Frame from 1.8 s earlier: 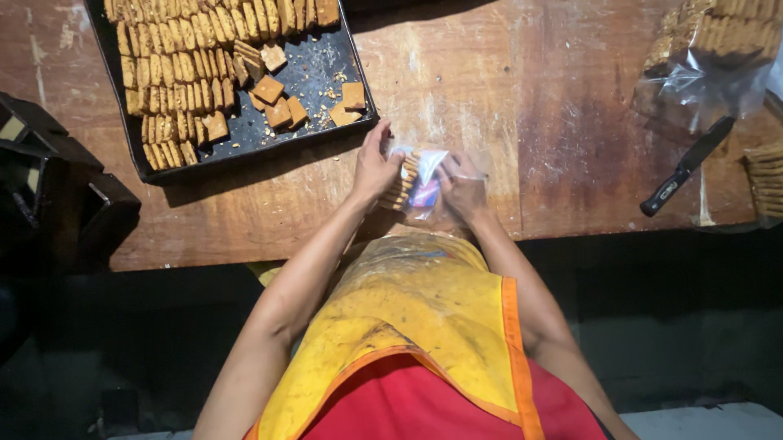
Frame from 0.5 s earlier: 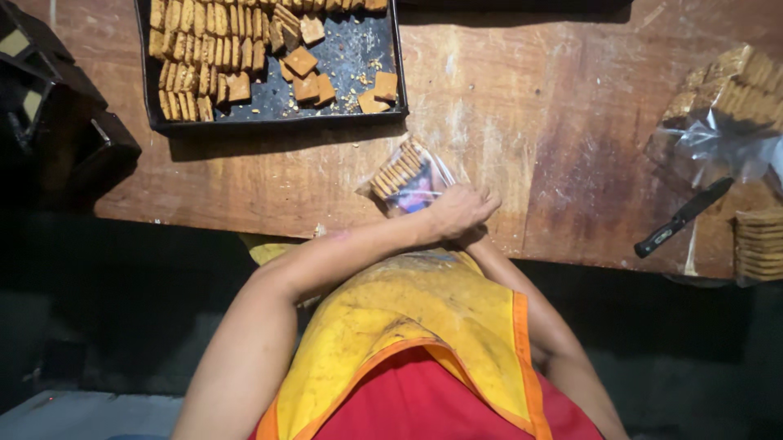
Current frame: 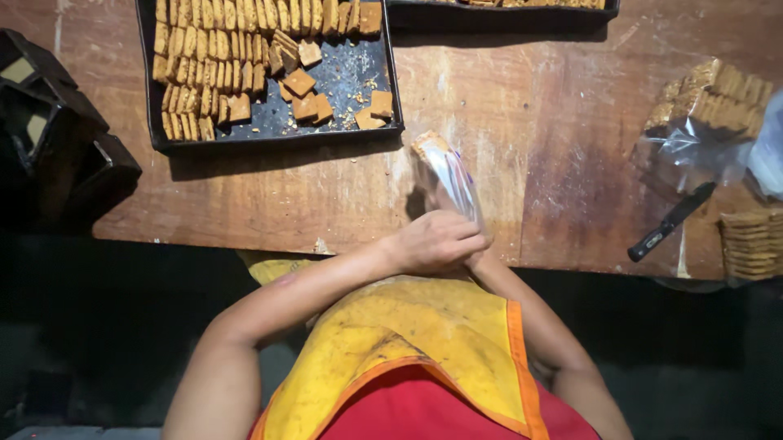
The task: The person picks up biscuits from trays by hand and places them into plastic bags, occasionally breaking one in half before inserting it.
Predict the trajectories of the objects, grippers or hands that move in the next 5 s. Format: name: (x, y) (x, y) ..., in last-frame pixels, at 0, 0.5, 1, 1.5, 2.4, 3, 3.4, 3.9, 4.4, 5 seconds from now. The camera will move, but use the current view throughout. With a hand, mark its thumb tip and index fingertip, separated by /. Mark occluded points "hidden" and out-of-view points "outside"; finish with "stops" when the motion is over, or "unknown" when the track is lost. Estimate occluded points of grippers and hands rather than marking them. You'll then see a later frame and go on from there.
clear labelled plastic bag with biscuits: (447, 181) (456, 180) (455, 194) (440, 183) (457, 163) (470, 176) (468, 180) (478, 185) (453, 174) (462, 176)
left hand: (471, 254)/(477, 246) (419, 167)/(420, 130) (435, 195)/(455, 141) (414, 228)/(399, 214) (435, 205)/(426, 210) (494, 139)/(491, 126) (500, 153)/(499, 130) (478, 150)/(482, 123) (208, 116)/(116, 77) (249, 96)/(161, 73)
right hand: (428, 193)/(444, 160) (460, 199)/(465, 182) (452, 186)/(453, 177) (420, 186)/(425, 194) (441, 151)/(442, 155) (462, 184)/(498, 155) (460, 191)/(509, 164) (451, 193)/(479, 164) (436, 221)/(448, 195) (476, 237)/(483, 225)

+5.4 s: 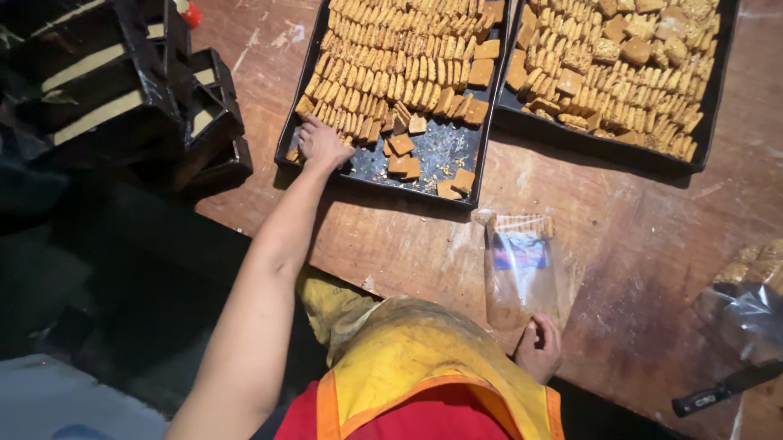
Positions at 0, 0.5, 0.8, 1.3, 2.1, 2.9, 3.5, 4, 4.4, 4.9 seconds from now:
clear labelled plastic bag with biscuits: (521, 264) (521, 264) (521, 264) (521, 264) (521, 264) (518, 256) (520, 257) (513, 260) (511, 277) (508, 278)
thick stack of biscuits: (321, 132) (329, 123) (440, 224) (476, 274) (475, 272) (547, 335) (527, 283) (511, 308) (502, 319) (503, 302)
left hand: (354, 151)/(303, 113) (345, 149)/(305, 87) (425, 271)/(467, 178) (461, 307)/(514, 208) (487, 287)/(501, 242) (501, 314)/(504, 279) (498, 305)/(497, 292) (489, 285)/(499, 272) (520, 254)/(511, 232) (533, 260)/(513, 255)
right hand: (534, 324)/(538, 317) (563, 340)/(565, 334) (463, 319)/(526, 242) (455, 310)/(493, 247) (459, 295)/(498, 259) (528, 344)/(562, 322) (501, 290)/(540, 271) (495, 323)/(525, 297) (490, 318)/(529, 289) (490, 324)/(512, 287)

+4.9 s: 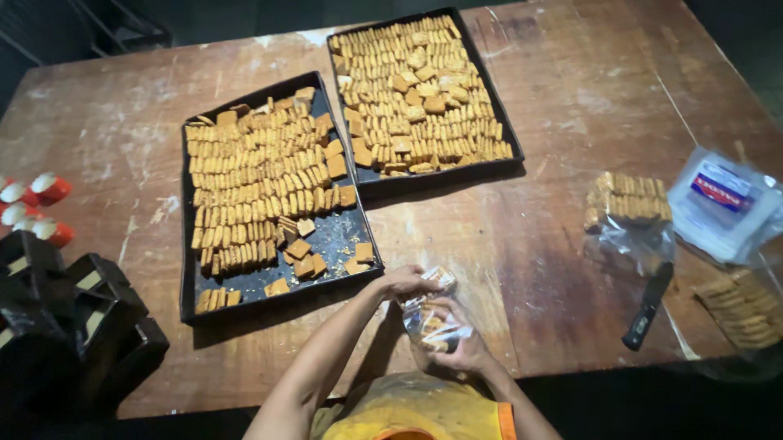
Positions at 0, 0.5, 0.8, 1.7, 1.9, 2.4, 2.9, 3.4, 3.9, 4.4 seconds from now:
clear labelled plastic bag with biscuits: (434, 312) (422, 219) (435, 229) (434, 280) (432, 276) (431, 280) (431, 278) (427, 278) (427, 285) (418, 284)
thick stack of biscuits: (437, 331) (445, 311) (469, 323) (472, 337) (475, 340) (454, 327) (464, 334) (454, 321) (441, 296) (422, 288)
left hand: (439, 285)/(427, 290) (430, 236)/(410, 197) (430, 229)/(415, 191) (439, 333)/(432, 306) (443, 339)/(438, 314) (439, 313)/(433, 309) (425, 323)/(427, 308) (440, 317)/(438, 311) (440, 337)/(446, 321) (443, 338)/(443, 324)
right hand: (433, 355)/(428, 313) (422, 345)/(440, 296) (448, 352)/(463, 315) (473, 367)/(478, 334) (481, 369)/(482, 339) (459, 357)/(455, 325) (466, 369)/(466, 333) (456, 348)/(451, 318) (428, 321)/(440, 292) (420, 320)/(440, 274)

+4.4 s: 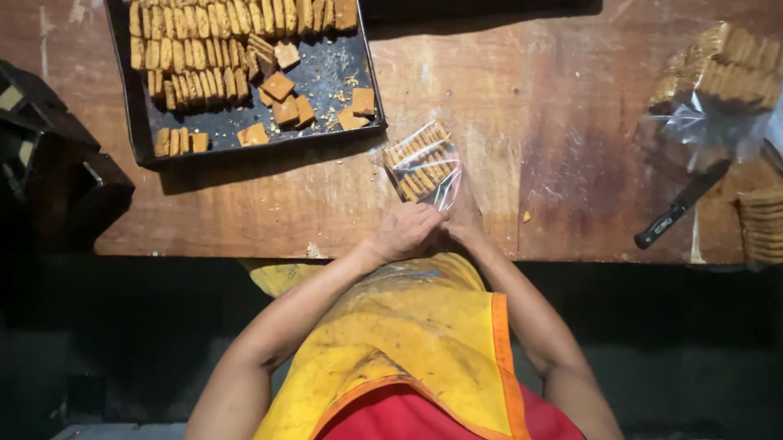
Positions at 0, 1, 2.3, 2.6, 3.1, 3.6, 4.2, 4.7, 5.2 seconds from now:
small stack of biscuits: (181, 142) (181, 142) (322, 163) (392, 220) (381, 216) (386, 208) (390, 197) (405, 195) (491, 220)
left hand: (440, 234)/(444, 219) (427, 165)/(426, 130) (300, 154)/(321, 118) (382, 201)/(402, 160) (392, 203)/(403, 179) (367, 189)/(377, 172) (391, 173)/(393, 156) (402, 174)/(404, 157) (439, 217)/(437, 187)
right hand: (418, 203)/(452, 152) (427, 182)/(436, 147) (428, 217)/(449, 175) (400, 228)/(394, 184) (398, 232)/(386, 189) (411, 205)/(413, 190) (397, 220)/(406, 185) (406, 210)/(417, 179) (486, 225)/(501, 211)

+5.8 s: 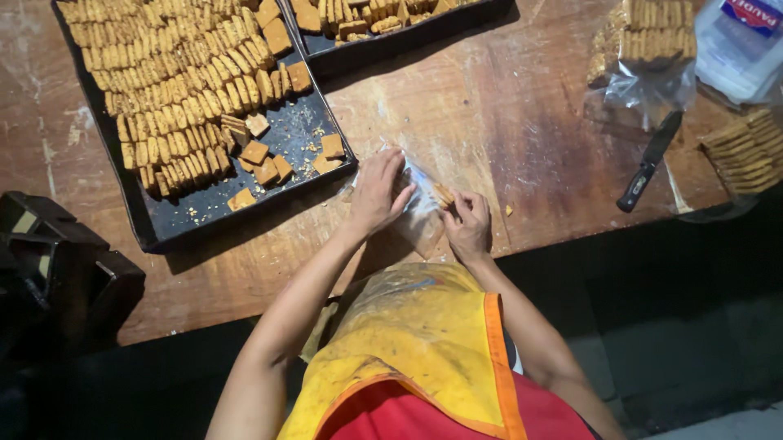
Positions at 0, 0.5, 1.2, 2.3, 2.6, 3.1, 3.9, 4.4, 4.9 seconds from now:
clear labelled plastic bag with biscuits: (410, 196) (408, 192) (412, 192) (414, 198) (415, 198) (412, 200) (416, 199) (392, 195) (395, 190)
small stack of biscuits: (443, 197) (434, 183) (432, 179) (432, 179) (426, 179) (424, 181) hidden hidden hidden
left hand: (411, 187)/(399, 154) (417, 203)/(409, 169) (414, 206)/(412, 179) (399, 193)/(397, 171) (406, 197)/(405, 181) (402, 202)/(404, 183) (399, 197)/(395, 166) (464, 184)/(449, 154) (441, 170)/(441, 166)
right hand: (440, 212)/(452, 190) (434, 197)/(447, 174) (432, 191)/(443, 170) (425, 187)/(442, 175) (437, 188)/(441, 177) (426, 192)/(432, 172) (434, 191)/(430, 174) (426, 203)/(432, 189) (436, 202)/(438, 183)

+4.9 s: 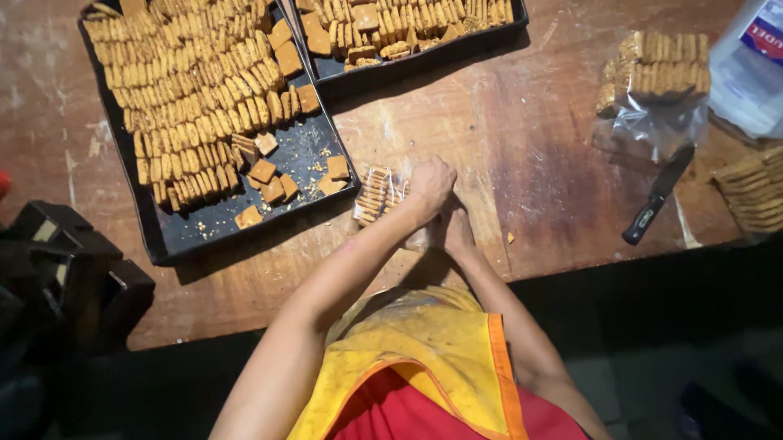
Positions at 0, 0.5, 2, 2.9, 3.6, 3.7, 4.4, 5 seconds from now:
clear labelled plastic bag with biscuits: (391, 199) (391, 194) (374, 233) (377, 252) (370, 263) (363, 268) (353, 266) (360, 266)
small stack of biscuits: hidden hidden (358, 227) (363, 226) (358, 239) (353, 240) (338, 252) (351, 260)
left hand: (439, 181)/(439, 176) (442, 187)/(446, 181) (373, 233)/(361, 212) (378, 239)/(384, 221) (362, 260)/(382, 230) (360, 258)/(380, 230) (350, 271)/(356, 240) (366, 270)/(362, 248)
right hand: (431, 214)/(434, 194) (421, 211)/(427, 193) (372, 222)/(358, 225) (376, 233)/(363, 224) (373, 243)/(349, 235) (369, 242)/(350, 238) (358, 274)/(341, 268) (383, 283)/(353, 270)

